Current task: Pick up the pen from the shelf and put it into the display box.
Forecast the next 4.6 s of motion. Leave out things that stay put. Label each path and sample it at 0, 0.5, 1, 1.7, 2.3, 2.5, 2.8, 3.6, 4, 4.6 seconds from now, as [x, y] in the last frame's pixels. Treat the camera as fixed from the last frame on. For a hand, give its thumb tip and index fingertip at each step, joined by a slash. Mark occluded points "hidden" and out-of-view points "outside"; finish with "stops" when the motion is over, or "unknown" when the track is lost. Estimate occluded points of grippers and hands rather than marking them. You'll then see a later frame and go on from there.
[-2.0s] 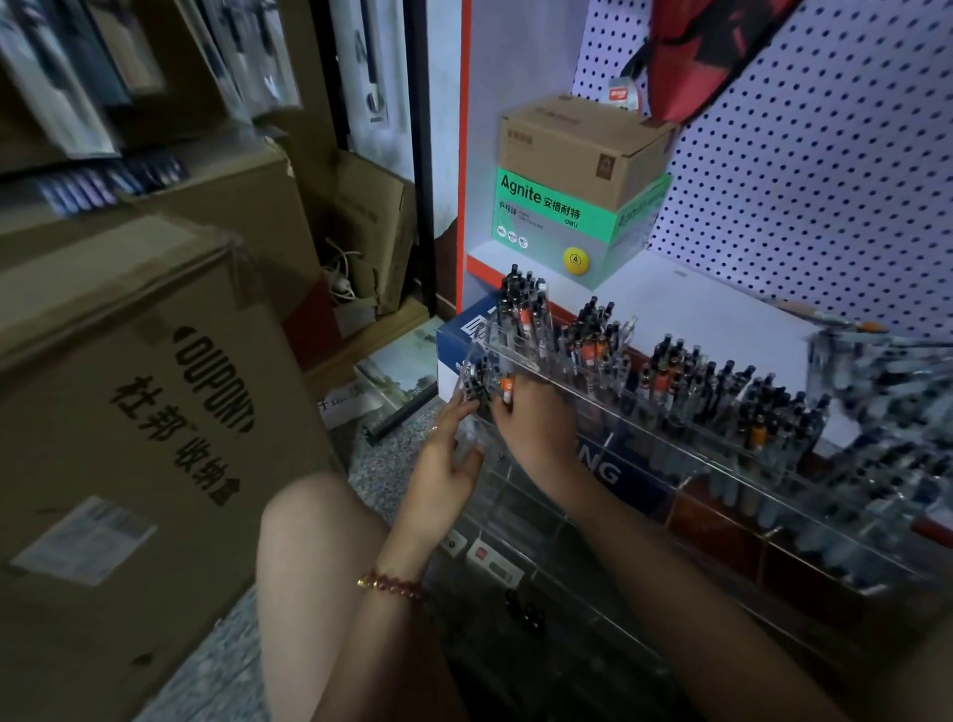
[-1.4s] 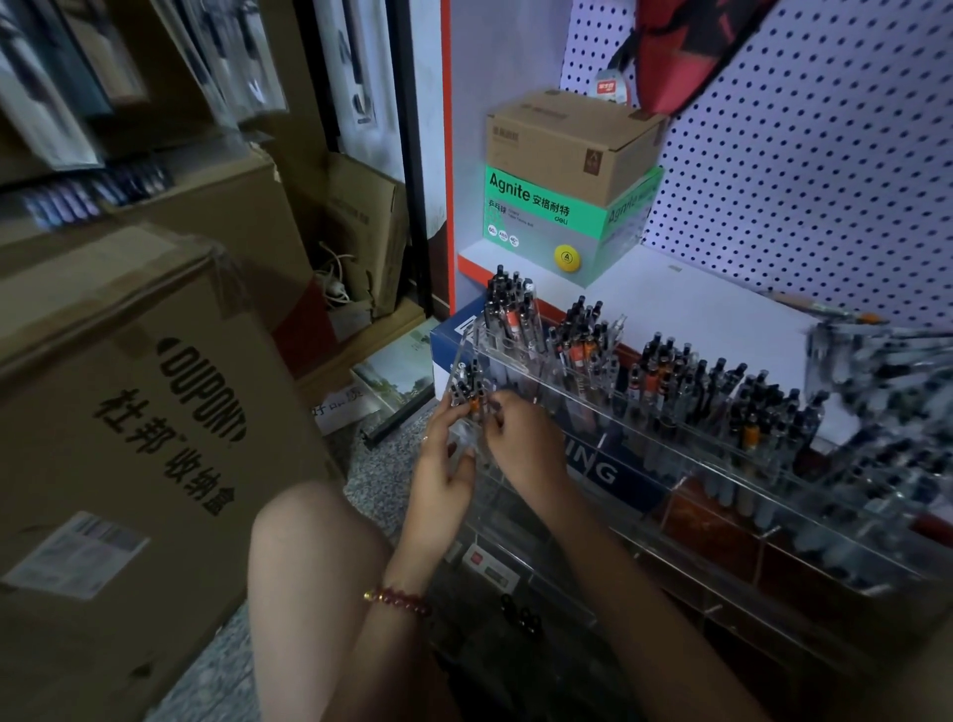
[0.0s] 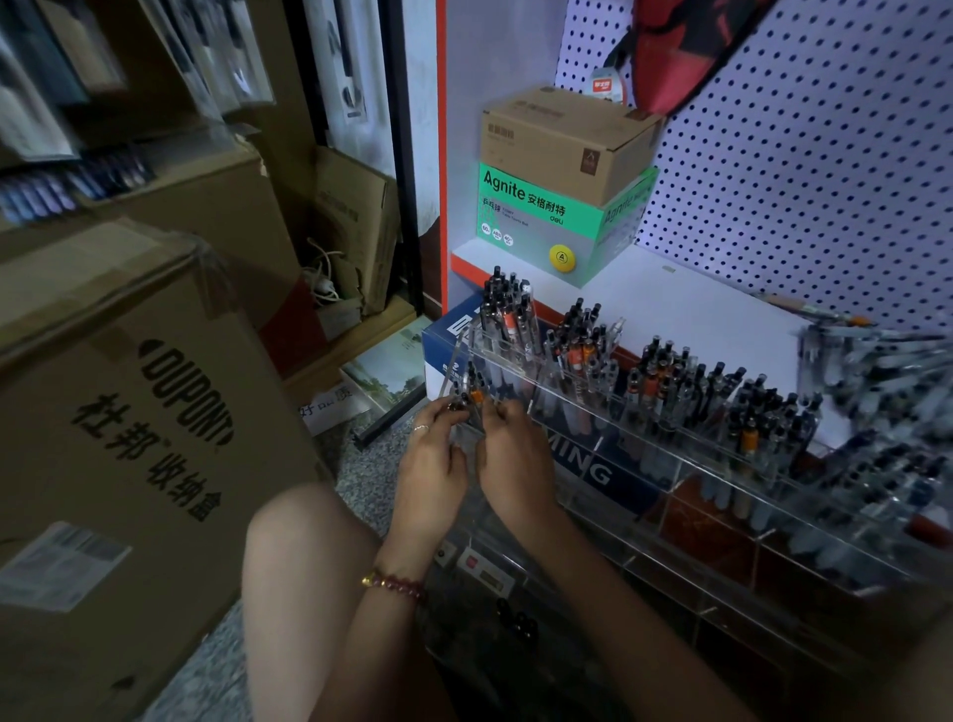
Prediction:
clear pen with black tip: hidden hidden hidden [809, 361] [776, 288] [770, 290] [774, 293] [831, 221] [696, 268] [551, 387]
clear pen with black tip: hidden hidden hidden hidden hidden [834, 366] [813, 361] [887, 206] [729, 276] [562, 390]
left hand: [442, 447]/[464, 412] [423, 437]/[456, 426] [694, 288]/[720, 294] [791, 316]/[828, 303] [771, 275]/[781, 282] [771, 277]/[779, 279] [778, 280]/[782, 282] [819, 228]/[843, 233] [672, 275]/[698, 260] [469, 435]/[478, 416]
right hand: [491, 426]/[489, 385] [502, 450]/[482, 423] [911, 266]/[877, 267] [863, 310]/[848, 320] [802, 329]/[784, 325] [833, 315]/[840, 328] [784, 359]/[834, 358] [823, 235]/[816, 256] [676, 271]/[659, 277] [532, 380]/[551, 418]

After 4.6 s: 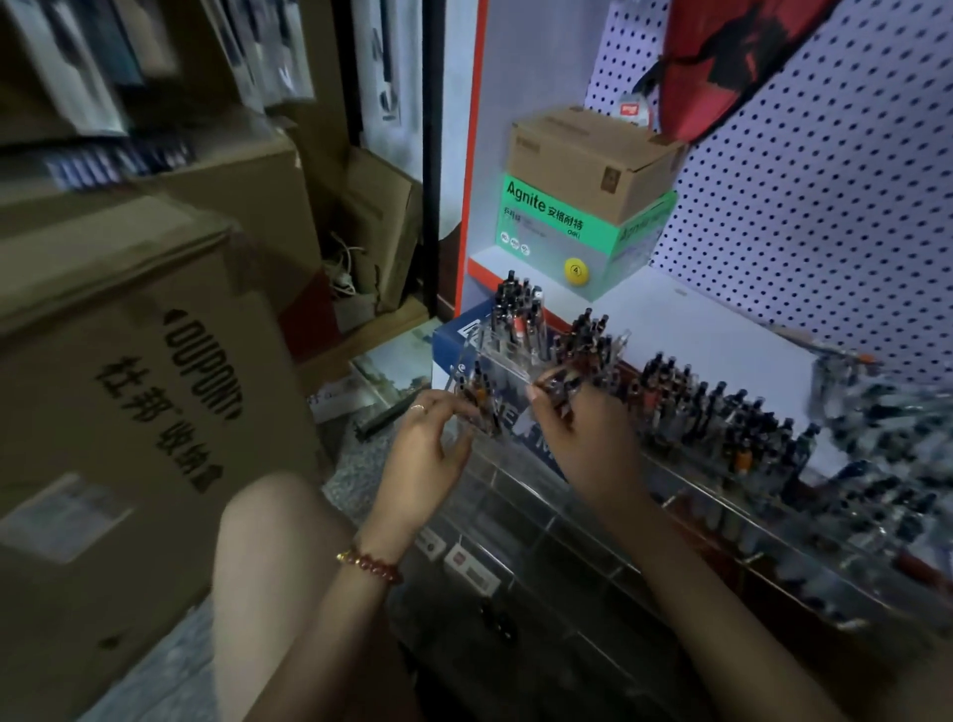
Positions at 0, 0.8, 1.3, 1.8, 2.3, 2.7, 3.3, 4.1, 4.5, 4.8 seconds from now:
clear pen with black tip: [552, 390] [485, 406] [493, 407] hidden hidden hidden hidden hidden hidden hidden
clear pen with black tip: [563, 393] [494, 410] [498, 412] hidden hidden hidden hidden hidden hidden hidden
left hand: [468, 431]/[480, 413] [455, 446]/[476, 422] [465, 443]/[483, 418] [466, 451]/[473, 419] [467, 433]/[470, 402] [477, 418]/[465, 405] [474, 413]/[459, 404] [464, 402]/[453, 391] [710, 325]/[719, 328] [843, 363]/[858, 370]
right hand: [534, 381]/[550, 419] [492, 418]/[495, 397] [484, 418]/[486, 411] [486, 415]/[491, 382] [504, 411]/[501, 416] [504, 428]/[493, 420] [499, 431]/[506, 397] [518, 419]/[507, 406] [862, 319]/[825, 319] [925, 361]/[890, 361]

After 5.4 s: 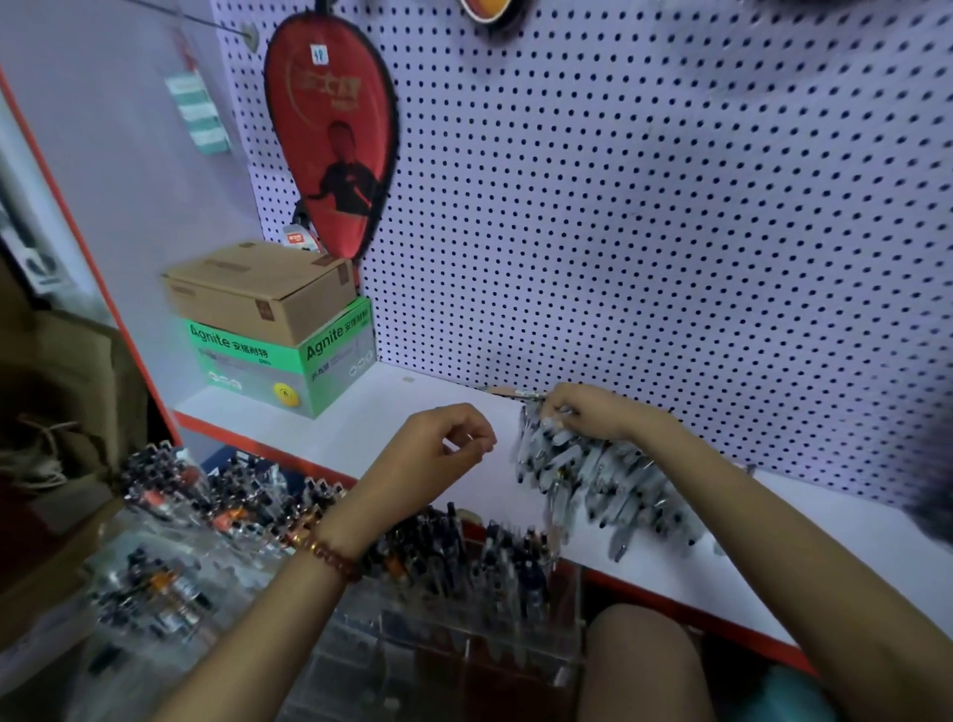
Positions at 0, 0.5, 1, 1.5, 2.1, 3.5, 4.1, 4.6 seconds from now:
clear pen with grey grip: [526, 432] [506, 395] [458, 390] [446, 372] [413, 376] [179, 536] [161, 588] hidden
clear pen with black clicker: hidden hidden hidden [534, 431] [478, 367] [190, 537] [171, 590] hidden
left hand: [485, 439]/[494, 447] [499, 391]/[516, 392] [456, 383]/[466, 379] [434, 388]/[450, 378] [421, 384]/[449, 392] [111, 617]/[105, 577] [135, 627]/[131, 572] [126, 618]/[148, 566]
right hand: [562, 412]/[542, 414] [502, 423]/[485, 433] [554, 431]/[524, 424] [554, 421]/[544, 434] [472, 364]/[454, 361] [156, 539]/[180, 557] [153, 586]/[185, 587] [166, 598]/[183, 590]

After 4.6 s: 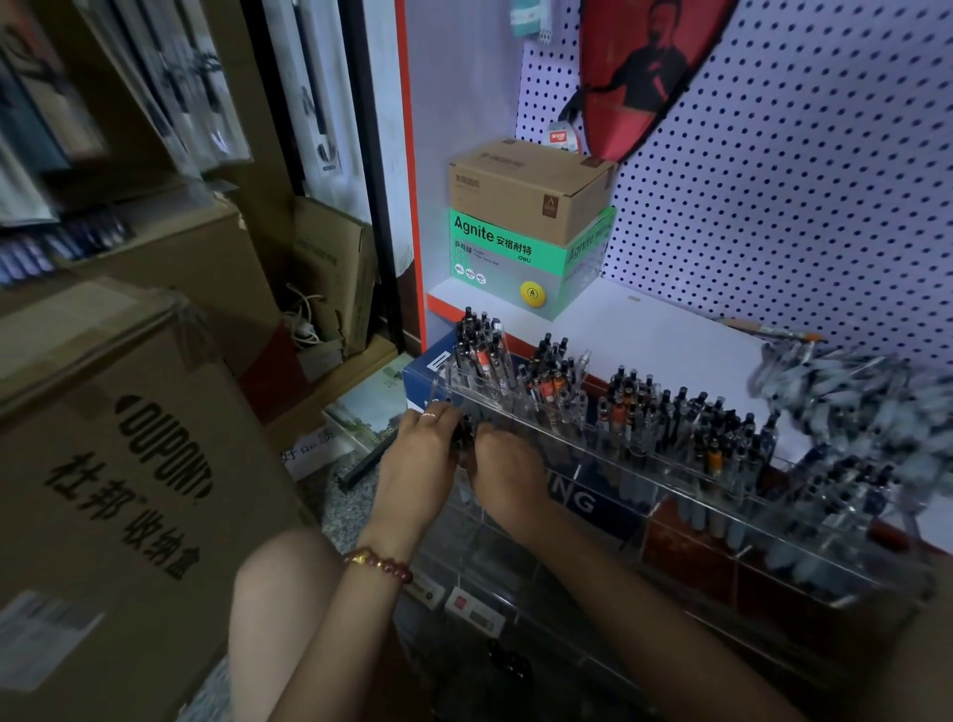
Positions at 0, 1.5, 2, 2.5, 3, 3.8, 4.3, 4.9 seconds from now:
orange-capped pen: [773, 329] [773, 329] [773, 329] [768, 328] [763, 327] [751, 321] [737, 306] [776, 290]
clear pen with black clicker: hidden hidden hidden hidden hidden hidden [738, 375] [830, 298]
left hand: [449, 449]/[463, 413] [441, 439]/[444, 418] [452, 418]/[448, 403] [726, 330]/[733, 336] [751, 361]/[751, 366] [758, 327]/[739, 305] [731, 319]/[707, 333] [768, 304]/[744, 314]
right hand: [474, 442]/[479, 439] [481, 440]/[479, 437] [500, 432]/[483, 437] [818, 317]/[787, 330] [797, 331]/[794, 331] [785, 310]/[771, 307] [765, 366]/[721, 364] [849, 269]/[824, 264]

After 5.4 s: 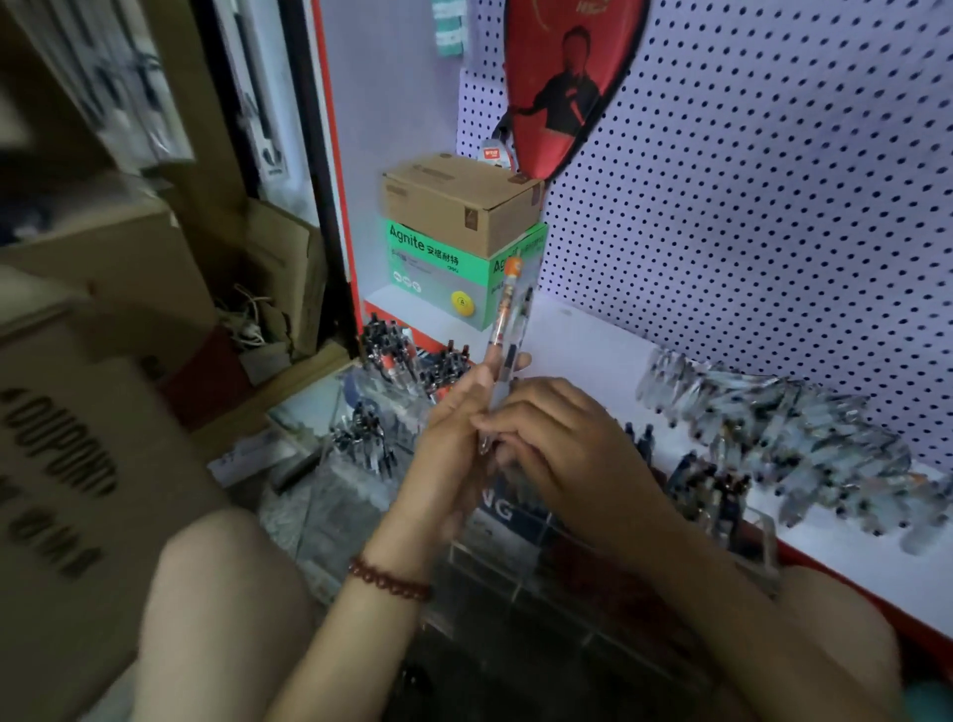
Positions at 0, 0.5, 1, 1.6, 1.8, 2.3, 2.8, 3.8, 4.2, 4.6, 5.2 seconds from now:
orange-capped pen: [500, 327] [382, 385] [415, 406] [387, 444] stops
clear pen with black clicker: [509, 357] [384, 403] [414, 420] [390, 454] [387, 458] [387, 454] hidden hidden hidden hidden hidden
clear pen with black refill: hidden hidden hidden hidden hidden hidden hidden hidden hidden [643, 352] [645, 315]
left hand: [500, 365]/[540, 356] [346, 432]/[367, 435] [339, 471]/[374, 446] [349, 475]/[369, 445] [357, 477]/[376, 438] [363, 475]/[375, 443] [351, 472]/[383, 442] [577, 335]/[613, 338] [576, 343]/[613, 349] [568, 339]/[608, 349] [578, 326]/[596, 310]
right hand: [509, 424]/[483, 412] [391, 416]/[397, 414] [386, 402]/[407, 440] [378, 450]/[397, 441] [369, 462]/[385, 438] [381, 458]/[390, 435] [412, 473]/[397, 466] [676, 355]/[646, 355] [658, 381]/[638, 390] [647, 393]/[644, 399] [645, 319]/[643, 318]

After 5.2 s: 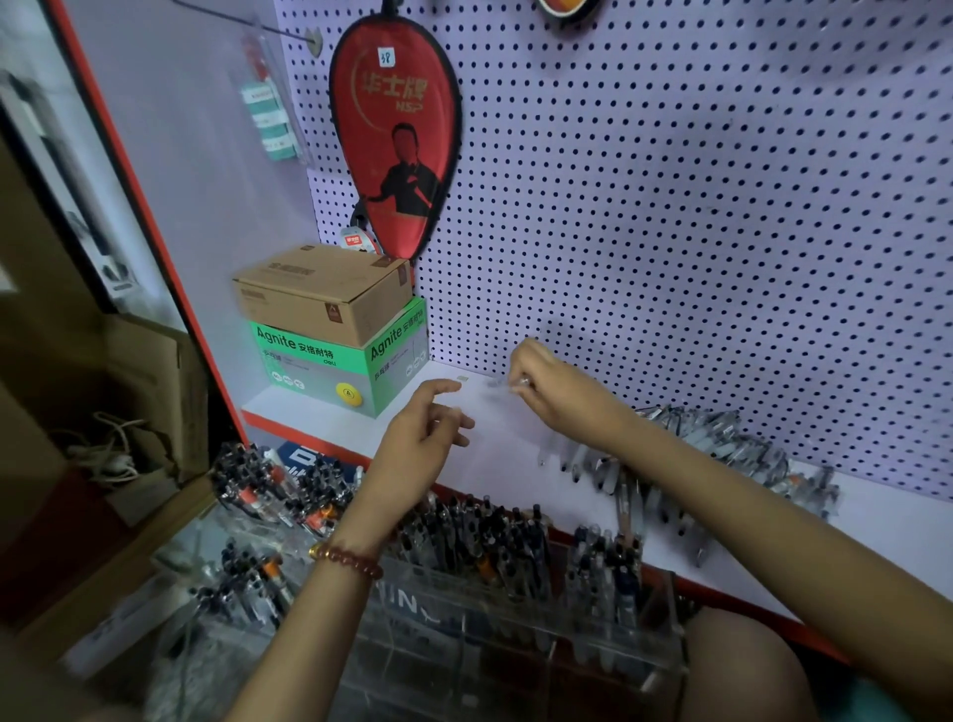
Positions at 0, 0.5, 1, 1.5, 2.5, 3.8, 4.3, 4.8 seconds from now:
clear pen with black refill: [518, 383] [433, 418] [437, 426] [378, 412] [232, 581] hidden hidden hidden
clear pen with frosted grip: hidden [544, 443] [522, 412] [377, 407] [231, 585] hidden hidden hidden
left hand: [450, 411]/[464, 392] [423, 386]/[437, 381] [430, 388]/[443, 387] [370, 380]/[406, 357] [253, 594]/[248, 587] [225, 607]/[212, 548] [246, 615]/[238, 593] [249, 604]/[251, 560]
right hand: [519, 387]/[517, 386] [513, 400]/[500, 399] [525, 415]/[530, 424] [433, 437]/[443, 435] [253, 597]/[265, 595] [249, 594]/[247, 542] [254, 587]/[258, 553] [253, 588]/[263, 563]

